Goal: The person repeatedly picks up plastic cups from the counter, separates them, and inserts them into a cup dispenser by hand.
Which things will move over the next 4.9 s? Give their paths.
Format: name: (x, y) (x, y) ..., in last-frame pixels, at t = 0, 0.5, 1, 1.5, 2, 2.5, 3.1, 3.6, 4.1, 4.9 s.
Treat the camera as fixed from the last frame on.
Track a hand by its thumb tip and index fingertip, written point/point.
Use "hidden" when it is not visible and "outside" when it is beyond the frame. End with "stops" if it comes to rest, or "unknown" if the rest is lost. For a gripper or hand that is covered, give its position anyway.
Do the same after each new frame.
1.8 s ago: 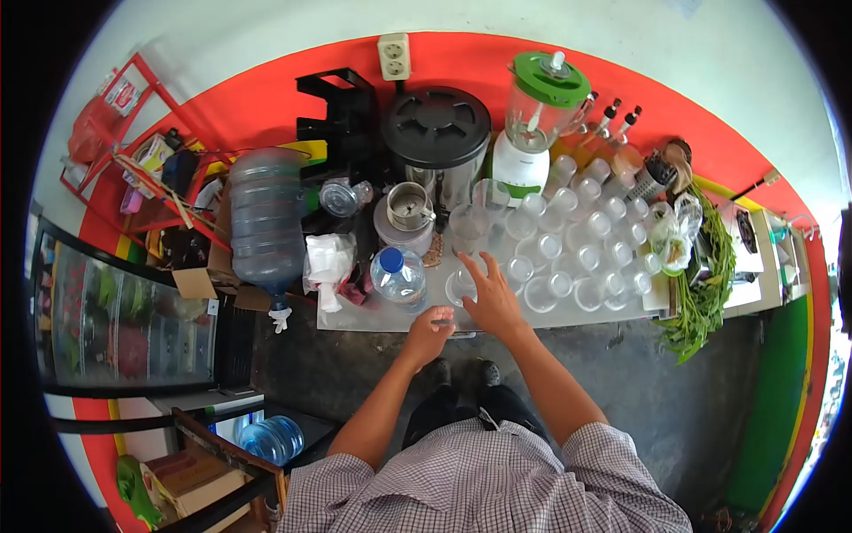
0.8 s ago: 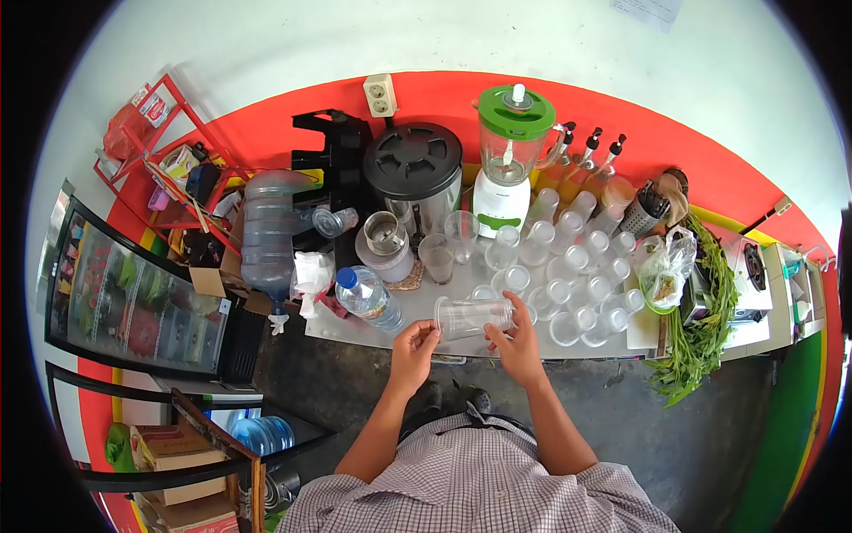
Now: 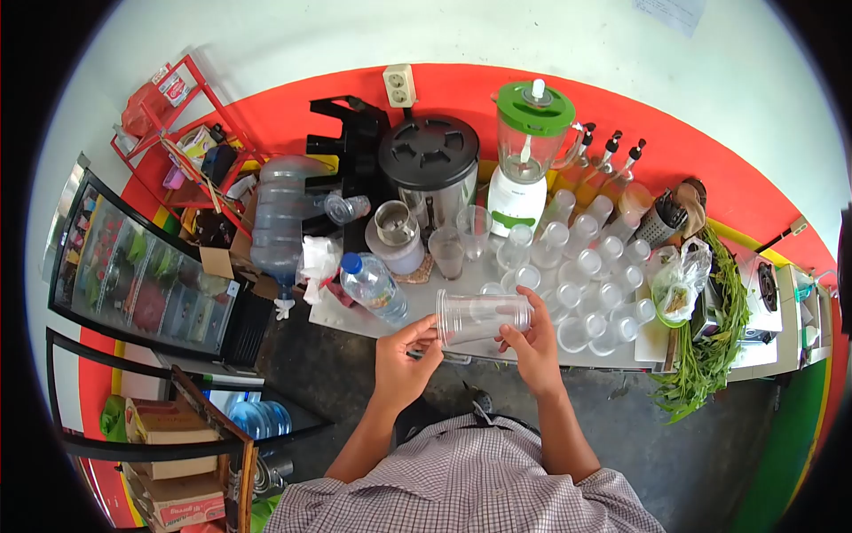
stack of clear plastic cups: (483, 317) (437, 253) (336, 209) (304, 163) (317, 167) (337, 163) (341, 166) (344, 161) (344, 163) (345, 171)
left hand: (438, 342)/(438, 314) (378, 284)/(382, 244) (304, 237)/(301, 206) (301, 197)/(299, 174) (307, 177)/(307, 166) (326, 173)/(334, 164) (325, 176)/(336, 170) (321, 175)/(332, 164) (322, 179)/(332, 172) (339, 260)/(347, 235)
right hand: (502, 327)/(518, 288) (455, 270)/(491, 230) (353, 225)/(375, 180) (317, 193)/(312, 158) (309, 190)/(305, 154) (322, 178)/(330, 144) (338, 177)/(330, 163) (342, 185)/(341, 168) (331, 185)/(340, 173) (459, 262)/(473, 218)

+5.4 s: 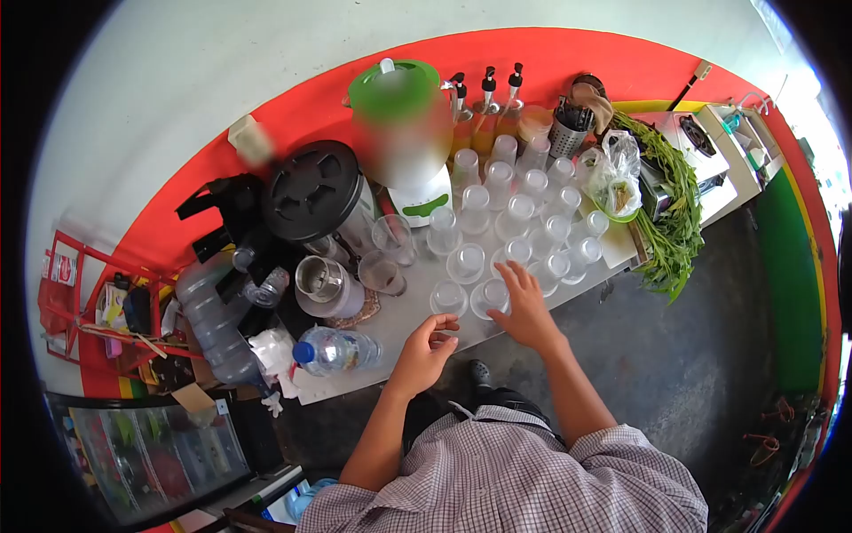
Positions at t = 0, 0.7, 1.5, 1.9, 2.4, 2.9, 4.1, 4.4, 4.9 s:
stack of clear plastic cups: (490, 297) (505, 303) (486, 300) (354, 298) (247, 276) (213, 270) (239, 259) (248, 254) (250, 250)
left hand: (455, 342)/(456, 317) (464, 337)/(451, 307) (462, 362)/(417, 285) (325, 367)/(276, 285) (217, 305)/(226, 278) (226, 284)/(226, 272) (238, 277)/(226, 252) (246, 272)/(239, 251) (242, 276)/(241, 257)
right hand: (491, 313)/(500, 263) (517, 308)/(529, 265) (500, 311)/(511, 254) (415, 299)/(401, 240) (255, 296)/(253, 244) (236, 303)/(211, 257) (235, 291)/(212, 255) (241, 284)/(225, 258) (252, 269)/(237, 252)

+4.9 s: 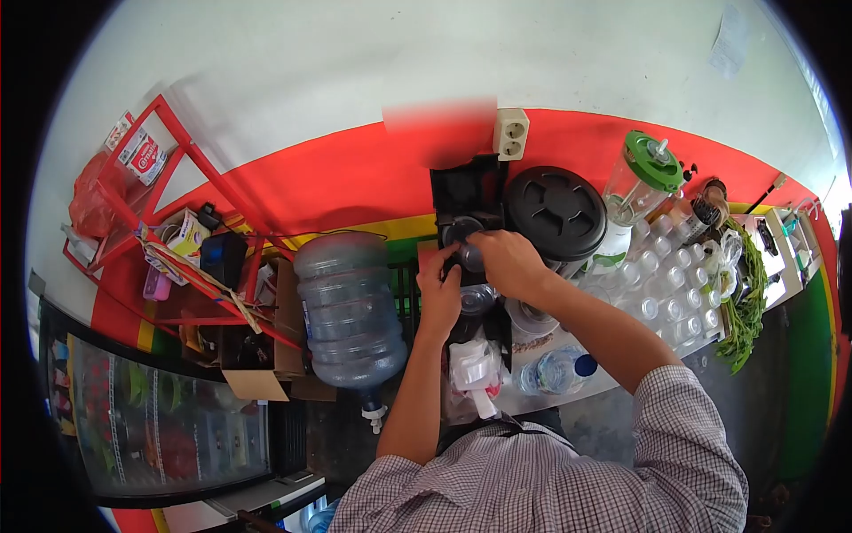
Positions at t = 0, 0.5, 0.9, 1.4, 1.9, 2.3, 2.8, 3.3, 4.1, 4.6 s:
stack of clear plastic cups: (607, 344) (607, 344) (607, 344) (607, 344) (607, 344) (616, 342) (649, 341) (663, 336) (595, 304) (514, 265)
left hand: (457, 271)/(457, 249) (453, 268)/(450, 253) (527, 315)/(529, 298) (641, 365)/(646, 346) (610, 380)/(597, 357) (610, 379)/(588, 352) (674, 366)/(653, 320) (683, 361)/(660, 317) (604, 359)/(548, 309) (482, 306)/(464, 271)
right hand: (488, 267)/(474, 243) (487, 268)/(470, 244) (591, 315)/(575, 273) (659, 342)/(656, 315) (637, 355)/(642, 315) (651, 342)/(658, 307) (694, 337)/(681, 316) (710, 339)/(695, 308) (649, 317)/(634, 267) (560, 283)/(548, 217)

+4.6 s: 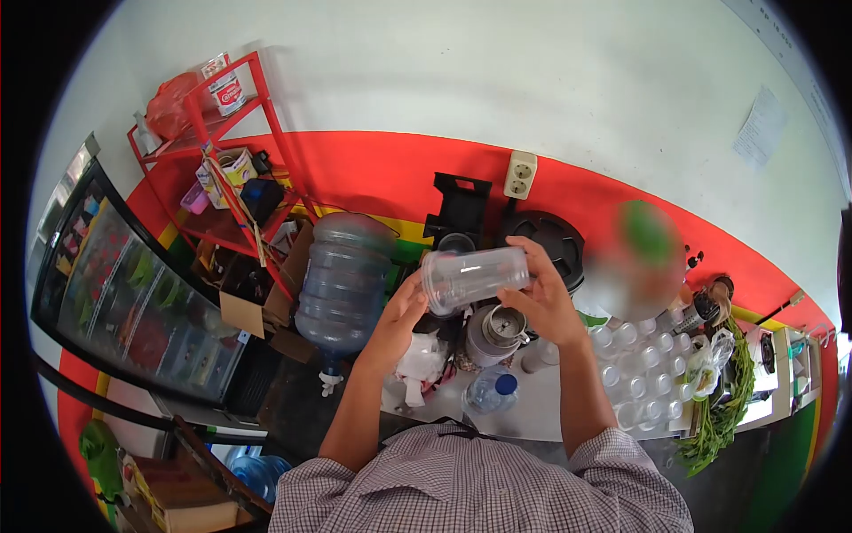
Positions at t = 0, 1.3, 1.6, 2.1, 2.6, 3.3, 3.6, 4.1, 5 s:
stack of clear plastic cups: (475, 277) (447, 258) (449, 252) (450, 250) (453, 253) stops
stack of clear plastic cups: (600, 376) (600, 376) (600, 376) (600, 376) (600, 376) (600, 376) (600, 376) (600, 376) (616, 394)
left hand: (426, 290)/(430, 264) (427, 258)/(432, 248) (427, 258)/(436, 251) (424, 258)/(439, 254) (422, 258)/(434, 253) (540, 375)/(552, 359) (611, 421)/(624, 407) (571, 419)/(578, 401) (593, 416)/(578, 376)
right hand: (498, 296)/(506, 239) (449, 289)/(428, 261) (449, 281)/(432, 257) (446, 269)/(434, 252) (452, 274)/(448, 257) (568, 371)/(568, 329) (620, 414)/(623, 384) (607, 424)/(623, 394) (632, 404)/(646, 379)

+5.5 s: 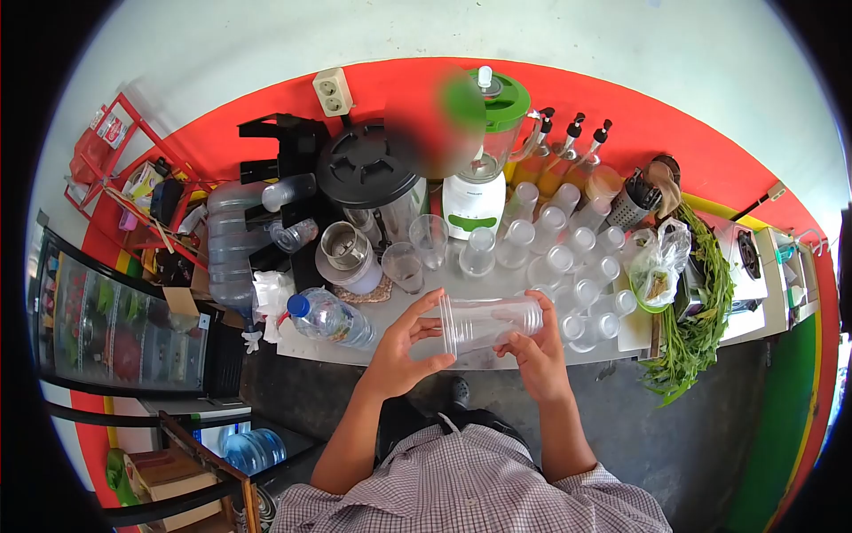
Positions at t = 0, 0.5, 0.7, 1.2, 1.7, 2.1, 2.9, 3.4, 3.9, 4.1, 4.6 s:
stack of clear plastic cups: (490, 322) (488, 335) (484, 334) (441, 310) (335, 247) (284, 240) (266, 194) (277, 192) stops
left hand: (452, 361)/(437, 292) (439, 368)/(433, 296) (433, 363)/(424, 290) (376, 349)/(368, 260) (268, 297)/(261, 229) (245, 273)/(246, 224) (249, 219)/(247, 195) (258, 219)/(260, 200) (262, 220)/(259, 201) (262, 218)/(265, 204) (261, 218)/(266, 204)
right hand: (510, 335)/(527, 292) (509, 335)/(516, 312) (498, 333)/(506, 313) (452, 321)/(471, 281) (360, 266)/(379, 204) (271, 252)/(287, 202) (261, 218)/(246, 171) (272, 217)/(260, 187) (278, 210)/(270, 184) stops

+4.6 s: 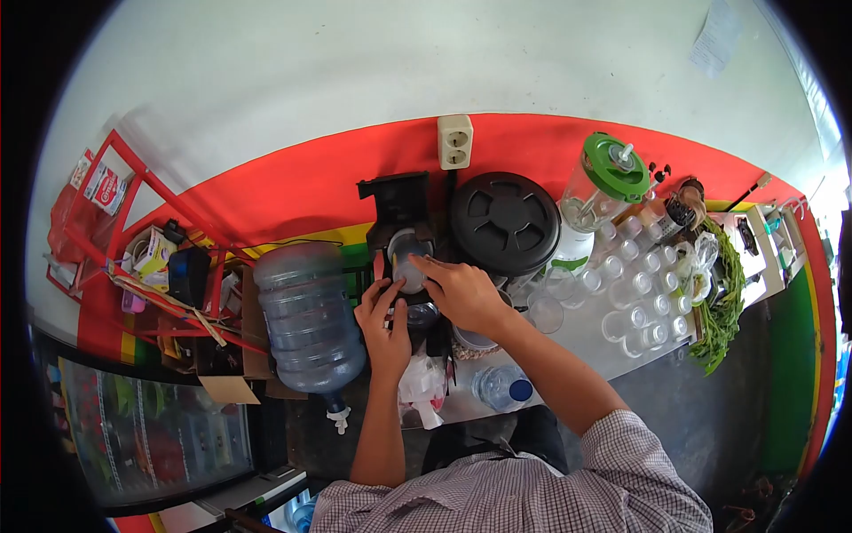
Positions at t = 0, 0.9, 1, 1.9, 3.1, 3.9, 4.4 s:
stack of clear plastic cups: (642, 341) (642, 341) (642, 341) (632, 345) (624, 346) (602, 342) (552, 323)
left hand: (404, 300)/(402, 282) (632, 355)/(638, 337) (630, 360)/(634, 343) (633, 374)/(634, 350) (657, 380)/(626, 330) (634, 402)/(602, 332) (566, 383)/(521, 313)
right hand: (428, 287)/(416, 256) (623, 343)/(616, 314) (634, 343)/(628, 318) (654, 353)/(660, 328) (664, 353)/(658, 329) (648, 356)/(642, 320) (615, 338)/(608, 276)

